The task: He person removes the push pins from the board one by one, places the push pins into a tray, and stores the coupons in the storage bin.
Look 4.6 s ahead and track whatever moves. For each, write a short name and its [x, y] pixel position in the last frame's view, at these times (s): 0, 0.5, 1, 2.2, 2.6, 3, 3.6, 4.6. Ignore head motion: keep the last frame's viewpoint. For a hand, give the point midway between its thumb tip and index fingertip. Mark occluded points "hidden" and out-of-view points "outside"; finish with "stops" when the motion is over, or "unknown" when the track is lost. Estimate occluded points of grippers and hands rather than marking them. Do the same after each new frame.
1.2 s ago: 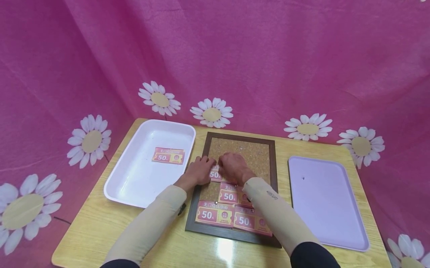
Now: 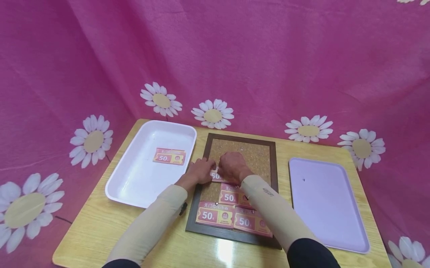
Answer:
pink and yellow coupon: [222, 177] [223, 178] [223, 178] [223, 175] [222, 169] [220, 166] [219, 161] [201, 149]
left hand: [216, 172] [216, 171] [216, 172] [216, 170] [216, 164] [214, 160] [214, 153] [196, 145]
right hand: [225, 168] [225, 168] [225, 168] [229, 165] [234, 164] [239, 162] [246, 161] [265, 163]

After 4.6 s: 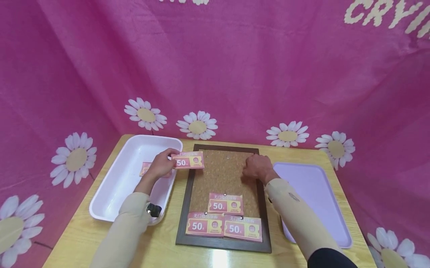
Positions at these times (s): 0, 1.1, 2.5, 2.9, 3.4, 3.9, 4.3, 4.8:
pink and yellow coupon: [187, 160] [174, 159] [158, 160] [158, 162] [159, 164] [161, 166] [161, 167] [165, 166]
left hand: [182, 157] [167, 156] [151, 158] [150, 160] [151, 163] [152, 167] [152, 165] [154, 162]
right hand: [250, 169] [257, 174] [275, 177] [278, 180] [280, 180] [281, 177] [281, 175] [278, 172]

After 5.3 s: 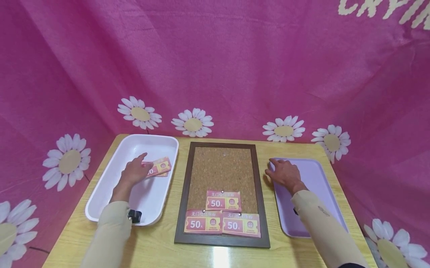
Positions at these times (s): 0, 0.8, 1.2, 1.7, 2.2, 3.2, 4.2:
left hand: [155, 157] [162, 155] [168, 154] [174, 155] [179, 155] [191, 159] [205, 172]
right hand: [268, 163] [260, 164] [254, 164] [250, 165] [248, 168] [241, 172] [234, 179]

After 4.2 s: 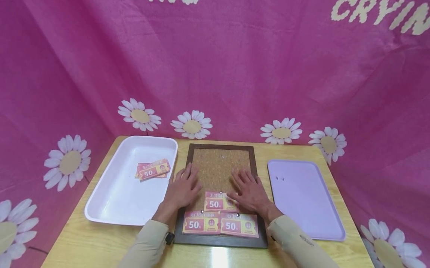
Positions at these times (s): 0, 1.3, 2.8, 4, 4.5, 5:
left hand: [203, 173] [212, 189] [215, 194] stops
right hand: [232, 180] [225, 190] stops

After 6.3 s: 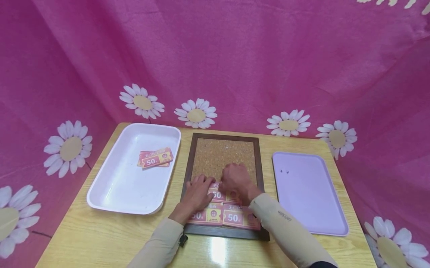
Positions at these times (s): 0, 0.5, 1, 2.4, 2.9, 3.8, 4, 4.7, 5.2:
pink and yellow coupon: [220, 194] [220, 194] [221, 193] [211, 180] [205, 174] [192, 166] [187, 164] [165, 162] [154, 167]
left hand: [217, 184] [218, 185] [216, 184] [203, 168] [196, 164] [185, 159] [179, 158] [156, 158] [145, 164]
right hand: [225, 183] [227, 182] [229, 181] [236, 178] [242, 179] [264, 181] [268, 181] [285, 184] [290, 189]

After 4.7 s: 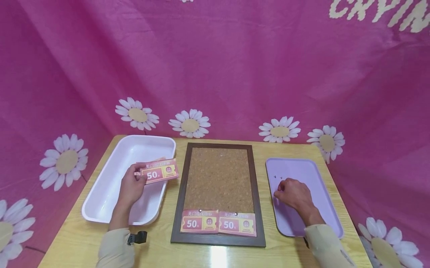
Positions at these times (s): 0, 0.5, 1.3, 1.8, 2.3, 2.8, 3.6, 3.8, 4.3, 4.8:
pink and yellow coupon: [160, 171] [149, 177] [144, 182] [145, 187] stops
left hand: [151, 168] [140, 174] [137, 179] [141, 183] [140, 184] [146, 183] [157, 183] [161, 184] [172, 191] [185, 199]
right hand: [279, 190] [284, 194] [284, 197] [284, 198] [285, 198] [282, 196] [268, 192] [266, 193] [256, 198] [245, 202]

